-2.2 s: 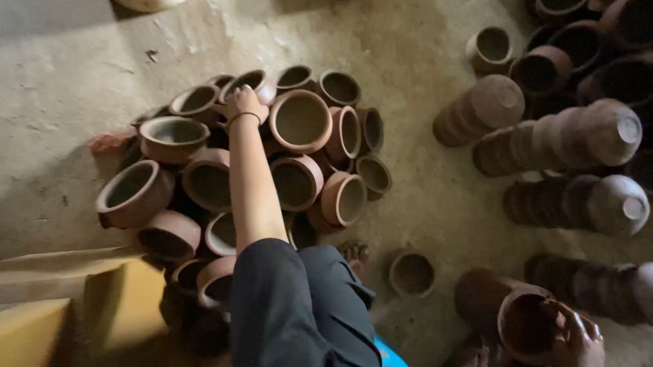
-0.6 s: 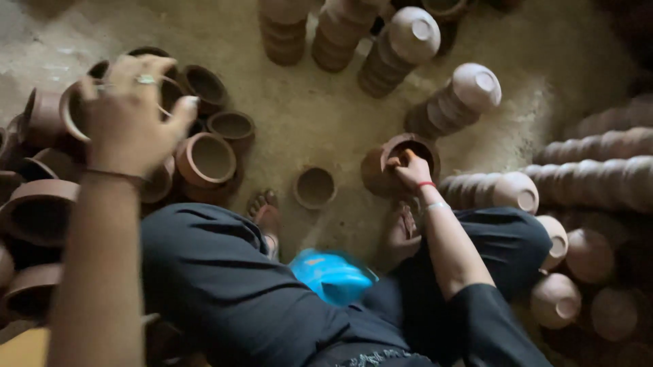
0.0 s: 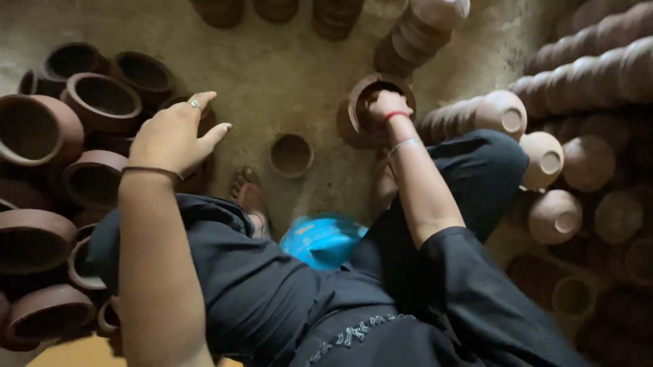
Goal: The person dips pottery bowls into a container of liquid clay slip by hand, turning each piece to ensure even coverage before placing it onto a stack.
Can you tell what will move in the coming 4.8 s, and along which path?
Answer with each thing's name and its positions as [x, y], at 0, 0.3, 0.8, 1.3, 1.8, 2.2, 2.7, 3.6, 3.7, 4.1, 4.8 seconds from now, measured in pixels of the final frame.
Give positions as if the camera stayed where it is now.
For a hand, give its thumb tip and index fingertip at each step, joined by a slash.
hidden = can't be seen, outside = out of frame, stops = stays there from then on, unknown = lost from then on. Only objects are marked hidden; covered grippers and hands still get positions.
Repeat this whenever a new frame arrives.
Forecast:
slip-soaked sponge: [371, 102] [378, 92] [387, 83] [411, 46] [390, 65] [372, 57] [364, 62] [349, 39] stops
round clay bowl: outside outside outside outside outside outside outside outside outside outside [213, 29]
left hand: [227, 130]/[207, 95] [218, 136]/[207, 105] [220, 135]/[200, 107] [211, 71]/[193, 51] outside outside outside outside outside outside [224, 53]/[214, 14]
right hand: [372, 104]/[377, 98] [372, 92]/[370, 93] [381, 96]/[383, 86] [401, 61]/[399, 49] [394, 65]/[385, 44] [380, 57]/[372, 38] [368, 61]/[361, 43] [358, 43]/[350, 22] [358, 42]/[350, 21] [352, 45]/[345, 25] [353, 45]/[346, 24]

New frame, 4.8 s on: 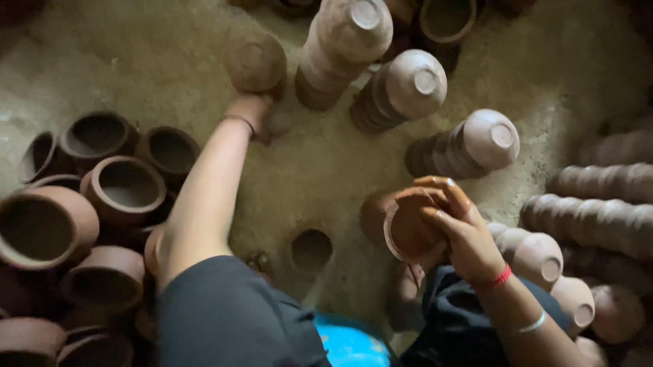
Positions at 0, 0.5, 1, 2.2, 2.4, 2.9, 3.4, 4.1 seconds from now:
slip-soaked sponge: [418, 202] [414, 213] [366, 316] [330, 330] [372, 282] [360, 280] [342, 325] [355, 284]
round clay bowl: [261, 115] [337, 203] [328, 275] [309, 287] [335, 287] [326, 294] [313, 303] [327, 291]
left hand: [268, 140]/[265, 103] [321, 236]/[325, 227] [267, 281]/[277, 281] [268, 269]/[304, 261] [280, 289]/[322, 286] [278, 295]/[308, 284] [274, 269]/[313, 287] [288, 285]/[329, 282]
right hand: [426, 213]/[418, 185] [422, 213]/[414, 193] [368, 321]/[362, 314] [342, 335]/[327, 333] [368, 283]/[365, 260] [362, 286]/[349, 259] [347, 335]/[330, 332] [352, 298]/[346, 284]

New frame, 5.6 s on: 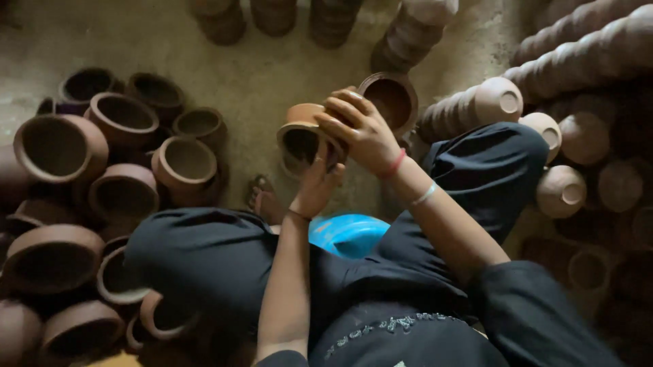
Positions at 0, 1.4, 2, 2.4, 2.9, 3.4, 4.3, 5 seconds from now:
slip-soaked sponge: [333, 124] [331, 171] [358, 158] [354, 170] [309, 175] hidden hidden [362, 94]
round clay bowl: [309, 140] [303, 155] [309, 159] [309, 159] [309, 159] hidden hidden [285, 154]
left hand: [335, 162]/[324, 132] [258, 155]/[284, 146] [287, 109]/[305, 121] [259, 122]/[228, 89] [277, 126]/[252, 98] [283, 135]/[260, 108] [292, 145]/[272, 128] [321, 172]/[310, 157]
right hand: [337, 136]/[320, 119] [338, 183]/[325, 170] [359, 160]/[355, 141] [349, 163]/[347, 158] [321, 189]/[303, 181] [307, 168]/[305, 163] [304, 176]/[295, 164] [374, 97]/[356, 93]

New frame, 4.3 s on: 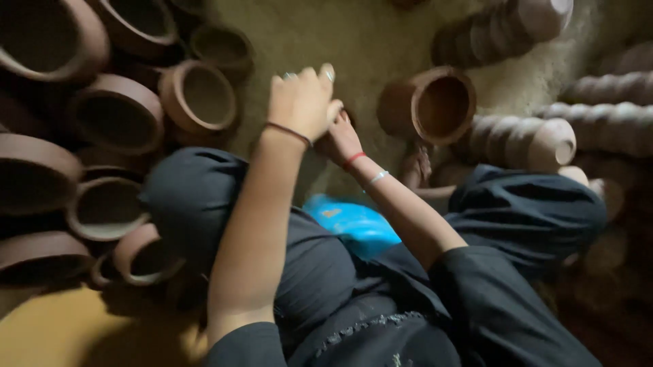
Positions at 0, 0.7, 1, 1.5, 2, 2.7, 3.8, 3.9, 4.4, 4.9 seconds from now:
slip-soaked sponge: hidden [440, 81] [465, 69] [447, 45] [442, 30] [402, 49] [385, 64] [390, 60] [419, 44] [423, 100]
round clay bowl: hidden [305, 106] [306, 102] [349, 109] outside [61, 337] [124, 313] [130, 305] stops
left hand: [338, 107]/[324, 78] [335, 140]/[328, 120] [337, 140]/[319, 114] [354, 79]/[339, 92] [4, 324]/outside outside/[28, 327] [110, 354]/[103, 321] [117, 347]/[110, 315] [46, 281]/[22, 324] [235, 36]/outside
right hand: [320, 139]/[316, 122] [450, 90]/[435, 78] [463, 72]/[463, 38] [447, 55]/[451, 48] [441, 34]/[451, 17] [410, 48]/[406, 33] [385, 61]/[382, 45] [386, 68]/[380, 60] [413, 49]/[413, 41] [414, 101]/[414, 88]

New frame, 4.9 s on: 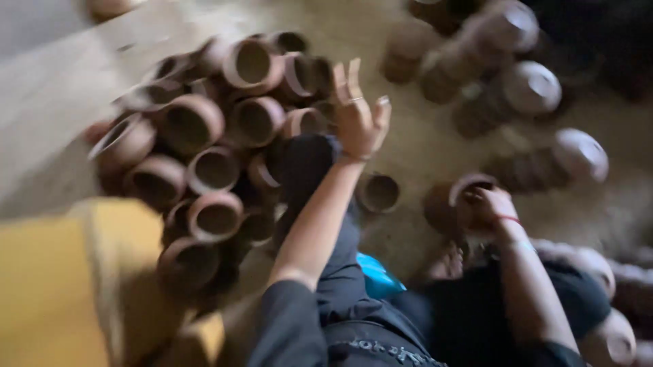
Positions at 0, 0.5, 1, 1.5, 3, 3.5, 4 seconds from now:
slip-soaked sponge: [473, 198] [472, 203] [492, 205] [508, 194] [530, 159] [517, 160] [519, 156]
pale clay bowl: [411, 39] hidden hidden hidden hidden hidden [444, 74]
left hand: [385, 96]/[353, 59] [413, 102]/[392, 73] [401, 101]/[388, 77] [398, 100]/[386, 78] [385, 68]/[375, 55] unknown
right hand: [466, 196]/[468, 188] [466, 214]/[466, 209] [499, 205]/[489, 202] [497, 200]/[500, 196] [526, 161]/[529, 153] [511, 161]/[515, 156] [514, 158]/[514, 150]

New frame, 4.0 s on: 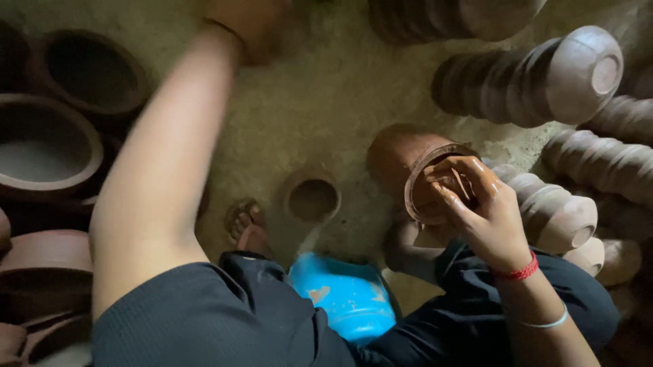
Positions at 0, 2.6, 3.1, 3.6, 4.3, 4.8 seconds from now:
slip-soaked sponge: [451, 183] [439, 176] [440, 176] [437, 171] [432, 172] [440, 176]
pale clay bowl: [273, 25] [304, 85] [317, 95] [308, 106] stops
pale clay bowl: hidden hidden hidden outside outside [273, 38]
left hand: [299, 45]/[320, 22] [308, 119]/[308, 117] [321, 129]/[319, 108] outside outside outside
right hand: [443, 192]/[444, 166] [429, 186]/[435, 152] [428, 187]/[434, 155] [426, 183]/[432, 153] [422, 186]/[426, 156] [428, 180]/[431, 154]

